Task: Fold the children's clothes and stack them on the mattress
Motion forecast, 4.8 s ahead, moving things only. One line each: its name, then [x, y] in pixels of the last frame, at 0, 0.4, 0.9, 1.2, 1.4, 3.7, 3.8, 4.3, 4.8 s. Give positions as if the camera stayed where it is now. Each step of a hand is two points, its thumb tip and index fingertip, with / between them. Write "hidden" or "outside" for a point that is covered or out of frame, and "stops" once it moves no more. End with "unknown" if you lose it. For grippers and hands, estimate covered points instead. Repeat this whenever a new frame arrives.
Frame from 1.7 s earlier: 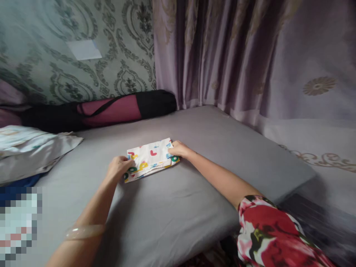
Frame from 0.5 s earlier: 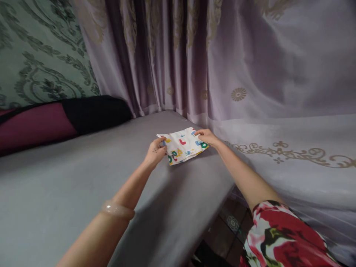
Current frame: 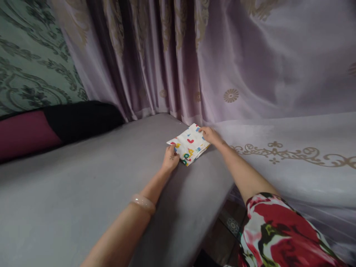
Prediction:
folded white garment with colorful letters: [189, 144] [188, 145] [187, 147] [141, 159] stops
left hand: [177, 156]/[178, 145] [177, 158]/[177, 147] [176, 158]/[175, 149] [178, 156]/[177, 151] [177, 156]/[177, 152] unknown
right hand: [204, 133]/[198, 131] [204, 138]/[196, 134] [203, 140]/[197, 137] [195, 139]/[193, 137] [180, 145]/[179, 140] [92, 195]/[97, 196] stops

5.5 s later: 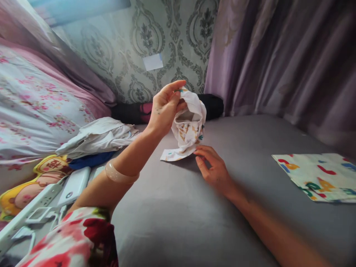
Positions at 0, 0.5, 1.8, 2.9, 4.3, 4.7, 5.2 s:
white lion-print long-sleeve shirt: [188, 128] [198, 132] [208, 172] [209, 169] [208, 168] [207, 166] [195, 148]
right hand: [198, 159]/[193, 153] [220, 138]/[218, 130] [220, 164]/[217, 165] [217, 155]/[216, 155] [218, 153]/[214, 152] [219, 153]/[217, 154] [216, 128]/[223, 133]

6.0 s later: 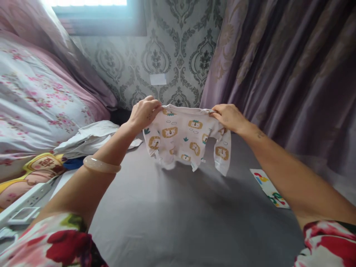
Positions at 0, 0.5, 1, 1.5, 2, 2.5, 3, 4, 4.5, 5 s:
white lion-print long-sleeve shirt: [185, 136] [187, 142] [186, 150] [191, 145] [187, 128] [189, 135] [186, 151] [188, 134] [188, 140] [187, 173]
left hand: [164, 109]/[162, 110] [170, 117]/[169, 119] [172, 116]/[170, 117] [169, 115]/[167, 116] [169, 107]/[167, 110] [168, 106]/[166, 108] [172, 114]/[168, 117] [169, 112]/[169, 115] [162, 110]/[163, 109] [130, 120]/[136, 112]
right hand: [208, 115]/[209, 117] [211, 126]/[210, 128] [216, 122]/[212, 124] [211, 119]/[212, 121] [205, 111]/[206, 115] [207, 108]/[207, 112] [207, 115]/[211, 119] [208, 115]/[211, 118] [217, 114]/[215, 114] [241, 127]/[232, 127]

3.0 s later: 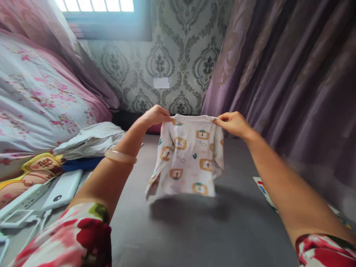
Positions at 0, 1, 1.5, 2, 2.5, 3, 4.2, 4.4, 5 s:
white lion-print long-sleeve shirt: [188, 156] [190, 138] [191, 145] [190, 182] [186, 209] [186, 198] [184, 178] [184, 177] [185, 174]
left hand: [174, 117]/[171, 120] [172, 116]/[171, 118] [165, 113]/[165, 113] [132, 125]/[139, 116] [169, 162]/[168, 165] [171, 157]/[169, 159] [175, 146]/[173, 147] [176, 146]/[173, 147] [187, 150]/[188, 150]
right hand: [211, 120]/[214, 124] [212, 120]/[214, 123] [221, 120]/[219, 119] [249, 135]/[238, 134] [203, 166]/[204, 169] [200, 161]/[202, 163] [193, 148]/[193, 149] [192, 148]/[193, 149] [215, 158]/[220, 167]

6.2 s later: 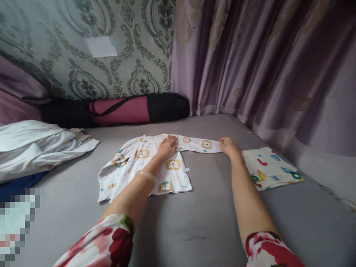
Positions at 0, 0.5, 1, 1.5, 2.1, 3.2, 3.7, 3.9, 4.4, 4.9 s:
right hand: [222, 143]/[218, 142] [219, 138]/[220, 137] [223, 140]/[222, 137] [175, 139]/[175, 136] [197, 141]/[198, 136] [183, 148]/[181, 149] [188, 146]/[183, 147] [188, 146]/[183, 147] [170, 158]/[171, 148] [171, 157]/[173, 147]

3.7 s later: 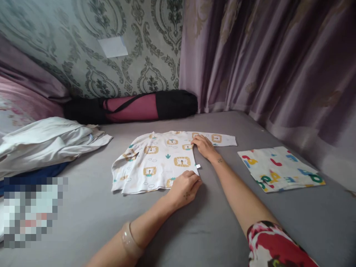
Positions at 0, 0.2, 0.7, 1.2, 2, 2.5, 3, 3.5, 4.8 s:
left hand: [200, 182]/[200, 185] [203, 185]/[201, 187] [198, 184]/[187, 168] [220, 215]/[212, 187] [130, 168]/[138, 170] [115, 149]/[119, 149] [133, 145]/[135, 146] [139, 141]/[135, 143] [95, 151]/[99, 150]
right hand: [195, 143]/[190, 145] [196, 143]/[190, 145] [178, 154]/[179, 145] [178, 154]/[180, 144] [151, 194]/[147, 177] unknown

